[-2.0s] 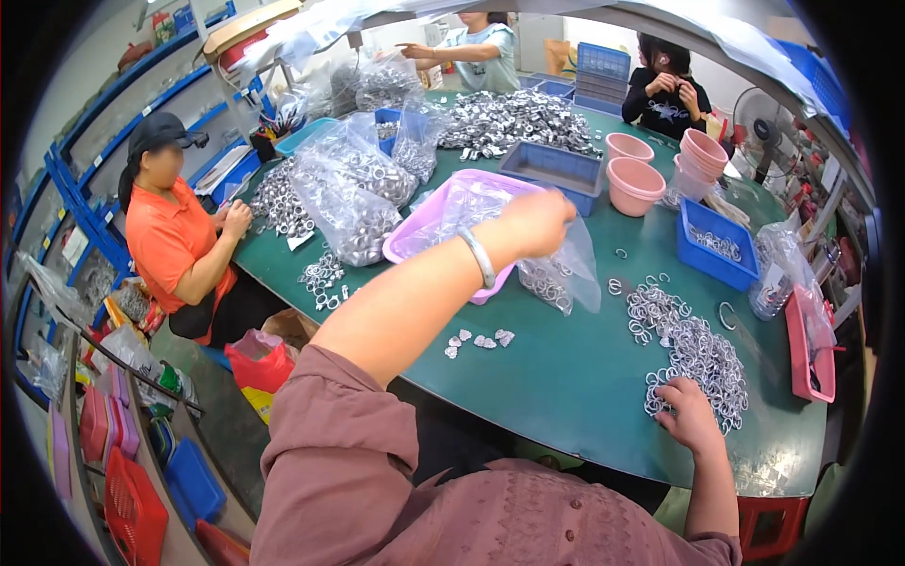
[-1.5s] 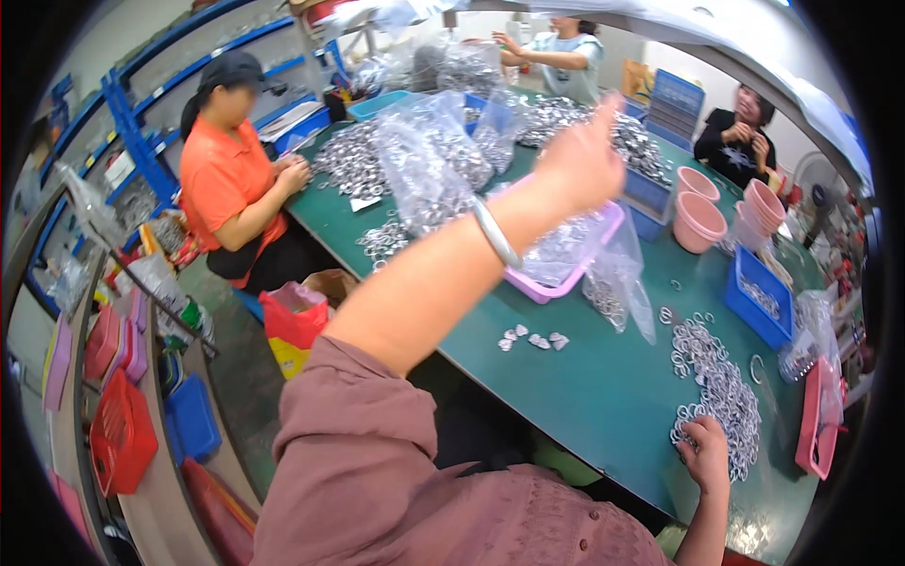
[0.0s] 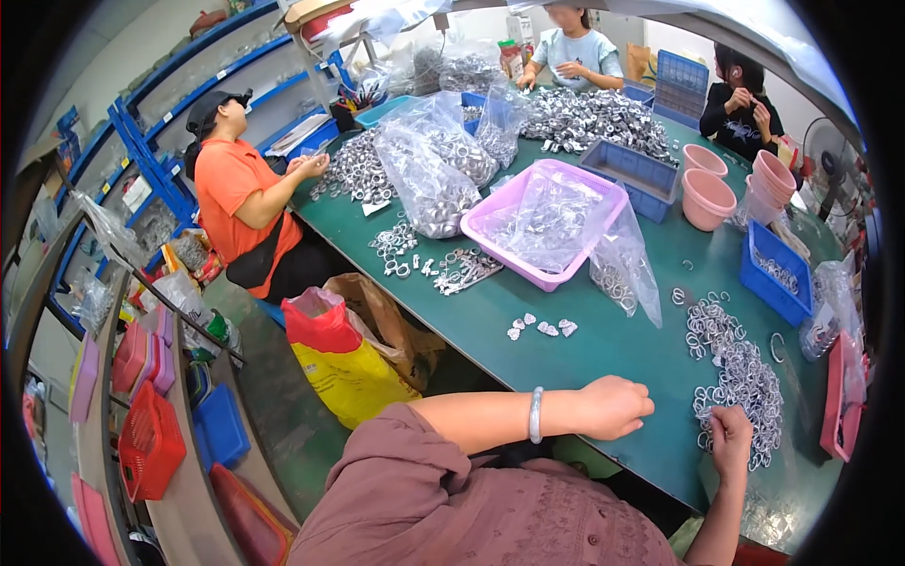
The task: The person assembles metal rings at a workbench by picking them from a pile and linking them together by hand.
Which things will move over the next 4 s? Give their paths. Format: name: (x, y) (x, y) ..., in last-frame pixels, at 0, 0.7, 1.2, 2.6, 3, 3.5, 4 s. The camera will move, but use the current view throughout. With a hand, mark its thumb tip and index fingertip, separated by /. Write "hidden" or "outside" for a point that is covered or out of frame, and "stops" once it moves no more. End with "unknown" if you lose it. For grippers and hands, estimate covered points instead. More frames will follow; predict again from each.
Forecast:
open silver metal ring: (707, 413) hidden hidden (714, 379) (720, 377) (709, 379) (705, 375)
left hand: (635, 426)/(640, 415) (637, 432)/(640, 421) (650, 433)/(660, 420) (712, 376)/(705, 384) (719, 371)/(716, 382) (703, 375)/(705, 378) (695, 373)/(701, 369)
right hand: (716, 420)/(716, 413) (731, 409)/(730, 409) (734, 396)/(736, 395) (712, 392)/(716, 387) (722, 387)/(725, 385) (715, 386)/(721, 381) (711, 383)/(717, 376)

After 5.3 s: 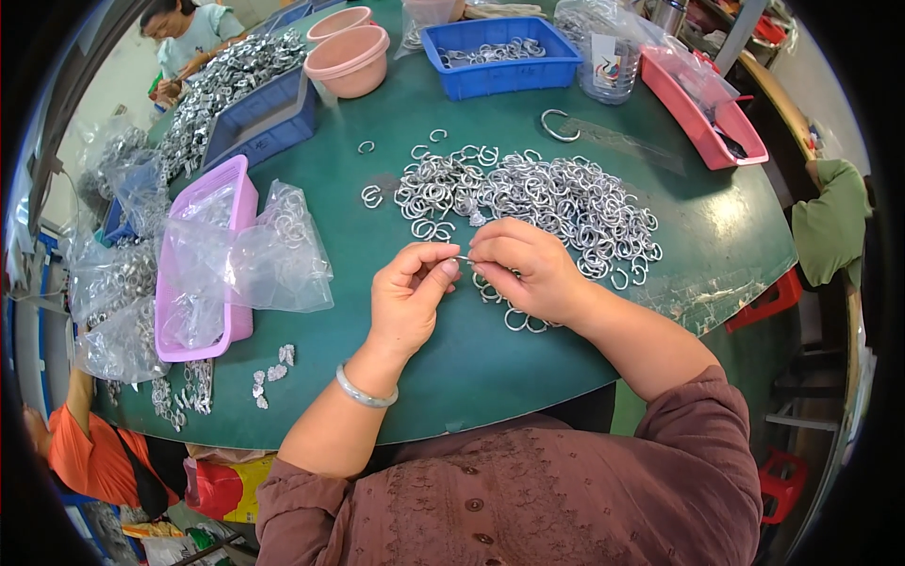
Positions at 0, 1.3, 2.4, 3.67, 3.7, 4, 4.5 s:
open silver metal ring: (462, 258) (500, 160) hidden hidden hidden hidden hidden
flat silver heart-shaped piece: (478, 219) (478, 219) (465, 249) (421, 266) (414, 272) (385, 284) (389, 288)
left hand: (451, 264)/(454, 247) (446, 257)/(448, 247) (454, 266)/(455, 259) (431, 238)/(440, 239) (425, 236)/(438, 234) (400, 237)/(419, 237) (408, 242)/(420, 239)
right hand: (482, 269)/(478, 258) (504, 166)/(500, 149) (489, 237)/(487, 225) (473, 240)/(473, 238) (462, 244)/(461, 240) (487, 237)/(489, 234) (470, 227)/(472, 221)

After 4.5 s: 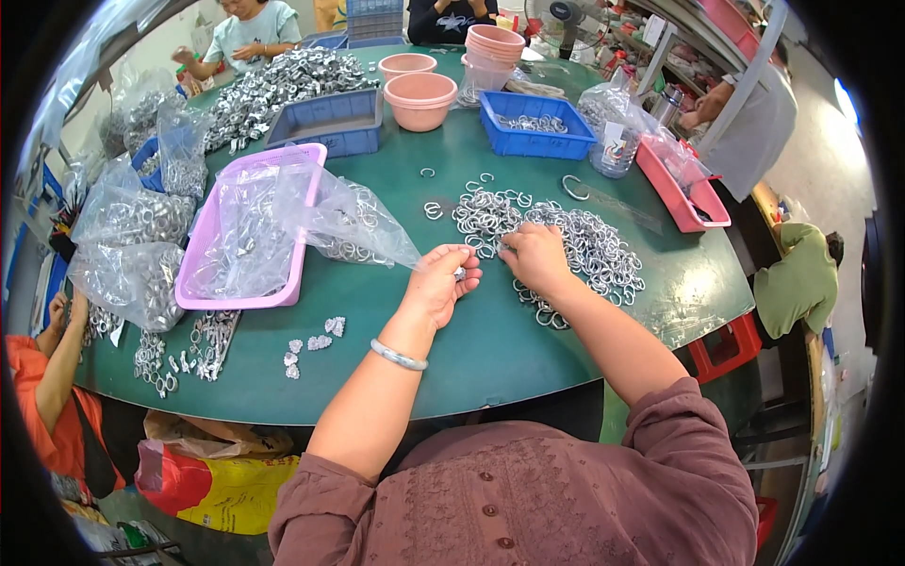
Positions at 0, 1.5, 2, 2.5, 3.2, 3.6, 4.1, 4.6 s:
left hand: (465, 249)/(472, 249) (368, 322)/(370, 306) (469, 277)/(468, 264) (494, 242)/(479, 232) (497, 228)/(490, 231) (505, 237)/(505, 233) (517, 259)/(498, 255) (500, 227)/(493, 242)
right hand: (505, 251)/(506, 247) (539, 261)/(534, 255) (506, 249)/(500, 231) (516, 263)/(506, 253) (540, 269)/(529, 252) (531, 253)/(530, 233) (519, 258)/(520, 243) (522, 256)/(522, 239)

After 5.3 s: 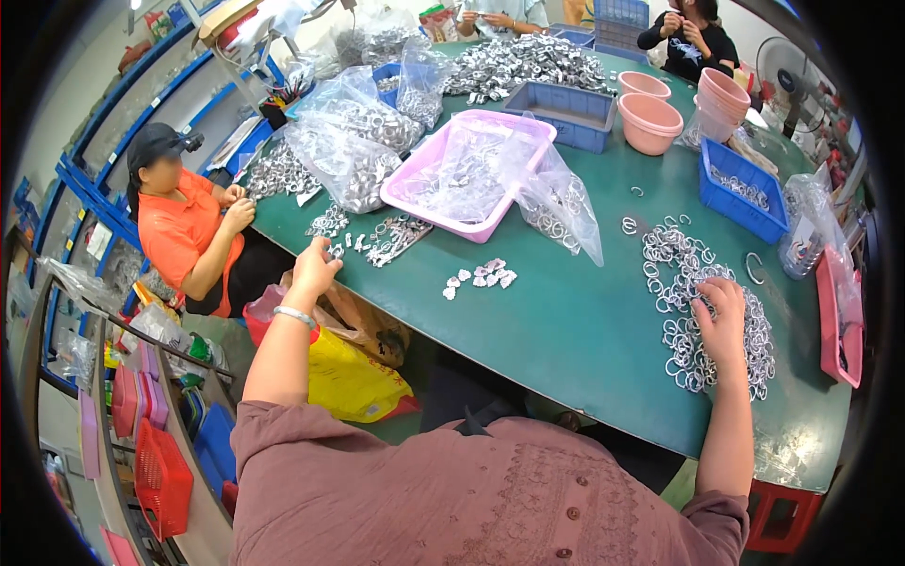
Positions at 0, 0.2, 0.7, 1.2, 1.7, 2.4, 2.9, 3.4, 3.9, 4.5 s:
open silver metal ring: hidden hidden hidden hidden hidden hidden hidden (680, 293) (673, 295) (647, 283)
left hand: (338, 262)/(328, 240) (335, 253)/(325, 230) (422, 229)/(421, 218) (344, 461)/(340, 456) (348, 456)/(344, 451) (343, 450)/(340, 444) (635, 314)/(635, 302) (678, 287)/(683, 286) (669, 294)/(677, 288) (649, 285)/(660, 267)
right hand: (699, 304)/(703, 289) (697, 306)/(702, 292) (695, 305)/(695, 293) (701, 296)/(701, 288) (694, 303)/(692, 292) (665, 313)/(659, 309) (674, 321)/(667, 312) (685, 307)/(689, 294) (680, 308)/(684, 299) (677, 313)/(681, 300)

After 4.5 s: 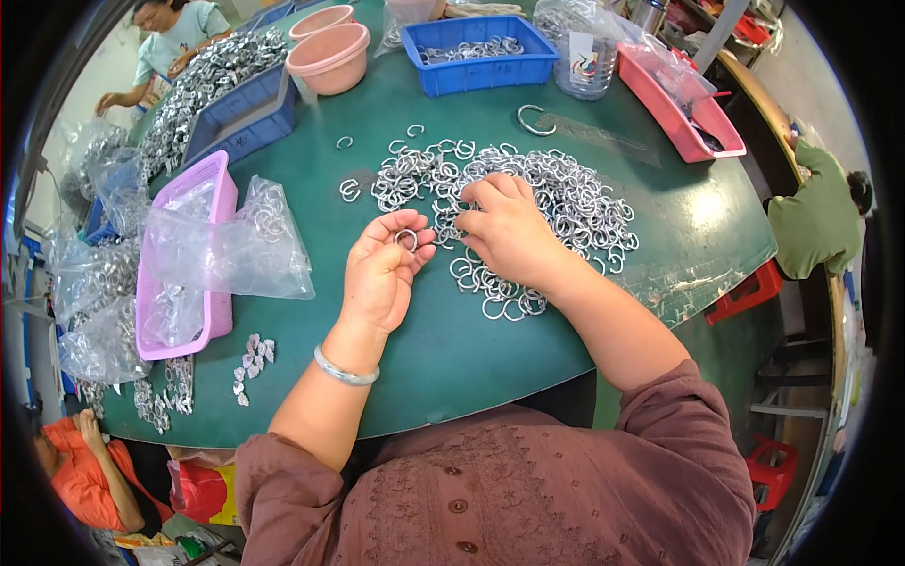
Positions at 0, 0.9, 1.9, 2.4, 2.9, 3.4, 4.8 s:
open silver metal ring: (406, 241) (412, 246) (415, 264) (412, 230) (410, 253) (403, 244) hidden
open silver metal ring: hidden (457, 225) (455, 237) (423, 233) hidden hidden hidden
left hand: (409, 243)/(410, 212) (434, 241)/(437, 229) (453, 252)/(443, 249) (411, 230)/(407, 231) (408, 231)/(410, 217) (421, 234)/(425, 226) (421, 237)/(427, 238)
right hand: (468, 239)/(462, 225) (466, 226)/(471, 221) (453, 235)/(453, 238) (459, 237)/(455, 234) (459, 275)/(453, 266) (458, 264)/(454, 260) (468, 245)/(463, 227)

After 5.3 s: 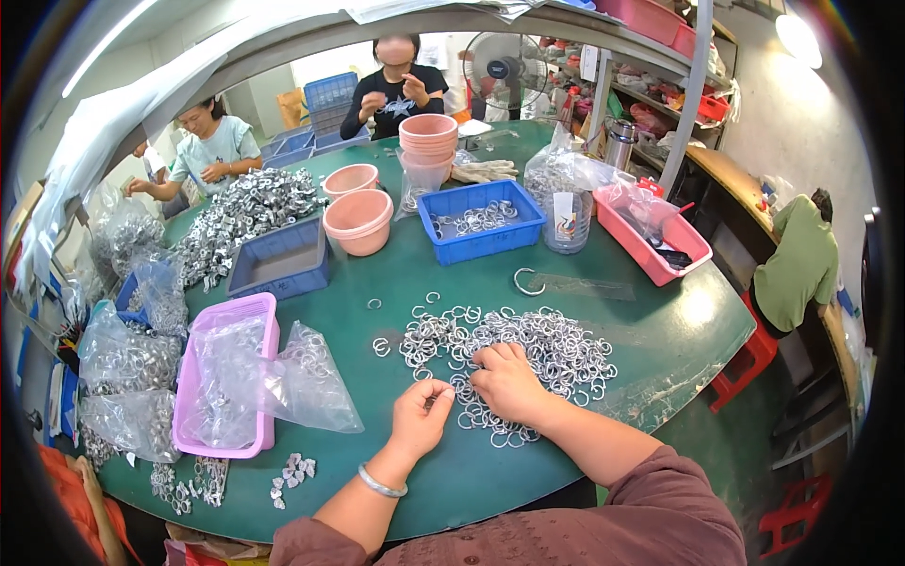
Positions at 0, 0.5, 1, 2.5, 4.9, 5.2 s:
right hand: (479, 389)/(478, 383) (554, 283)/(577, 235) (472, 396)/(462, 383) (471, 396)/(472, 394) (470, 389)/(468, 385) (469, 389)/(466, 385)

